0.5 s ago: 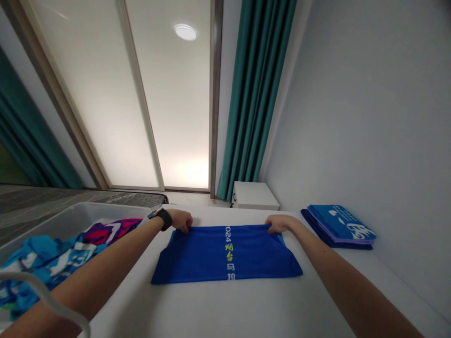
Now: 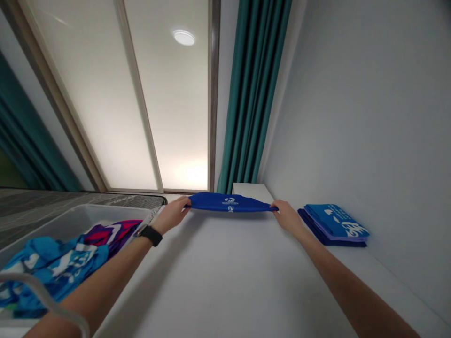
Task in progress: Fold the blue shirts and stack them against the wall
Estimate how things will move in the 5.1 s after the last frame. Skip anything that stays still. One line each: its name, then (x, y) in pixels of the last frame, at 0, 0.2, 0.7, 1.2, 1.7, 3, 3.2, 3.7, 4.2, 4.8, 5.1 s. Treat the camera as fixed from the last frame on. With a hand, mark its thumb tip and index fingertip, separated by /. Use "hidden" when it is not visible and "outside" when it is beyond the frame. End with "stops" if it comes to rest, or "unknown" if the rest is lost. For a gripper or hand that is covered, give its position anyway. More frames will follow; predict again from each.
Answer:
royal blue shirt with white print: (230, 203) (226, 224) (226, 225) (226, 225) (227, 228) (250, 256) (249, 257) (251, 256) (250, 255) (252, 255) (248, 256)
left hand: (189, 209)/(191, 208) (184, 235)/(189, 235) (192, 235)/(193, 233) (223, 222)/(223, 212) (224, 224)/(224, 214) (192, 249)/(198, 239) (187, 251)/(194, 241) (182, 271)/(195, 240) (186, 260)/(197, 241) (193, 265)/(200, 245) (193, 265)/(199, 245)
right hand: (274, 211)/(269, 210) (275, 238)/(267, 235) (270, 238)/(265, 234) (228, 221)/(228, 212) (227, 224)/(228, 215) (250, 253)/(248, 238) (244, 245)/(240, 234) (207, 241)/(206, 242) (205, 238)/(205, 239) (207, 237)/(207, 235) (216, 232)/(218, 233)

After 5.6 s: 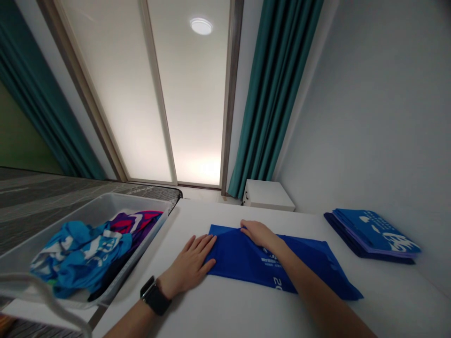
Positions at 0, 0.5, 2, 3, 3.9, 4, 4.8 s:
royal blue shirt with white print: (271, 258) (272, 258) (270, 256) (271, 254) (253, 251) stops
left hand: (214, 260)/(219, 238) (213, 250)/(217, 235) (246, 227)/(245, 228) (274, 258)/(278, 241) (222, 232)/(225, 227) (213, 226)/(217, 225) (215, 231)/(216, 228)
right hand: (242, 230)/(241, 231) (249, 227)/(248, 225) (291, 233)/(290, 236) (289, 231)/(285, 230) (260, 254)/(257, 236) (262, 252)/(257, 237) (287, 238)/(287, 239)

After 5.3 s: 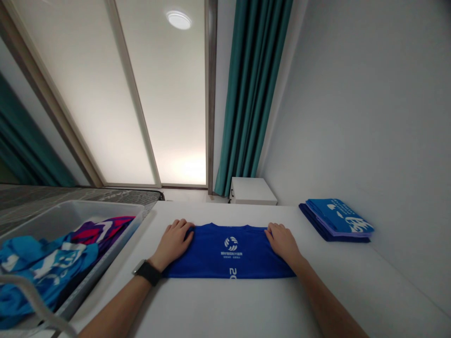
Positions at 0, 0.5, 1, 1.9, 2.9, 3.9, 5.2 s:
royal blue shirt with white print: (231, 250) (232, 250) (231, 250) (224, 250) (219, 251) (218, 253) (206, 261)
left hand: (192, 232)/(194, 229) (188, 229)/(188, 232) (187, 228)/(187, 232) (207, 258)/(215, 240) (240, 252)/(244, 237) (256, 240)/(255, 243) (223, 270)/(230, 248)
right hand: (267, 231)/(269, 235) (266, 229)/(268, 233) (265, 229)/(266, 232) (260, 234)/(258, 233) (252, 242)/(245, 234) (267, 270)/(260, 256) (269, 269)/(265, 268)

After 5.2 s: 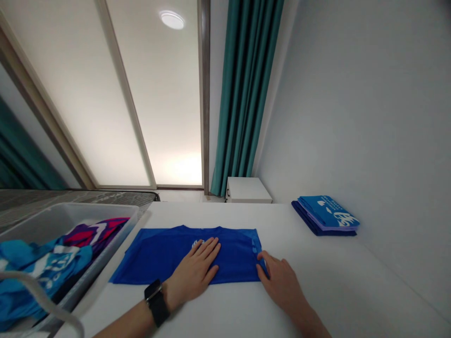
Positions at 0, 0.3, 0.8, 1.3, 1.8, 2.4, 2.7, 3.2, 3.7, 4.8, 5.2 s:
royal blue shirt with white print: (197, 253) (188, 258) (194, 265) (194, 265) (194, 265) (206, 261) (211, 258) (207, 258) (208, 258) (208, 258) (204, 259)
left hand: (218, 266)/(225, 246) (219, 266)/(223, 244) (204, 258)/(208, 238) (186, 262)/(191, 241) (176, 253)/(180, 237) (186, 235)/(192, 230) (192, 233)/(199, 226) (192, 233)/(201, 230) (192, 234)/(199, 230) (195, 238)/(200, 234) (196, 235)/(197, 236)
right hand: (262, 264)/(258, 263) (258, 249)/(253, 245) (226, 253)/(228, 233) unknown

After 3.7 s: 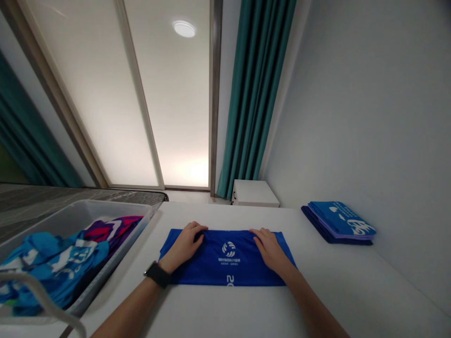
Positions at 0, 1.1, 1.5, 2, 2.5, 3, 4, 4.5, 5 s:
left hand: (202, 235)/(209, 230) (205, 239)/(209, 235) (205, 236)/(207, 237) (203, 232)/(206, 236) (201, 231)/(204, 234) (212, 237)/(218, 228) (212, 250)/(215, 232) (204, 246)/(207, 229) (201, 243)/(202, 227)
right hand: (256, 238)/(248, 233) (255, 243)/(246, 236) (252, 236)/(249, 240) (251, 234)/(247, 234) (254, 231)/(258, 237) (248, 234)/(246, 227) (246, 242)/(246, 228) (250, 241)/(250, 228) (260, 239)/(258, 227)

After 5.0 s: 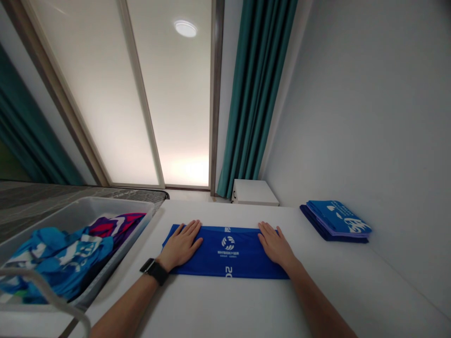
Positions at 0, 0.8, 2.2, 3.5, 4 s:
left hand: (202, 239)/(203, 224) (189, 231)/(194, 226) (194, 223)/(197, 225) (225, 254)/(226, 235) (207, 249)/(209, 230)
right hand: (259, 236)/(257, 225) (249, 230)/(248, 231) (248, 231)/(245, 226) (247, 252)/(245, 233) (252, 253)/(249, 233)

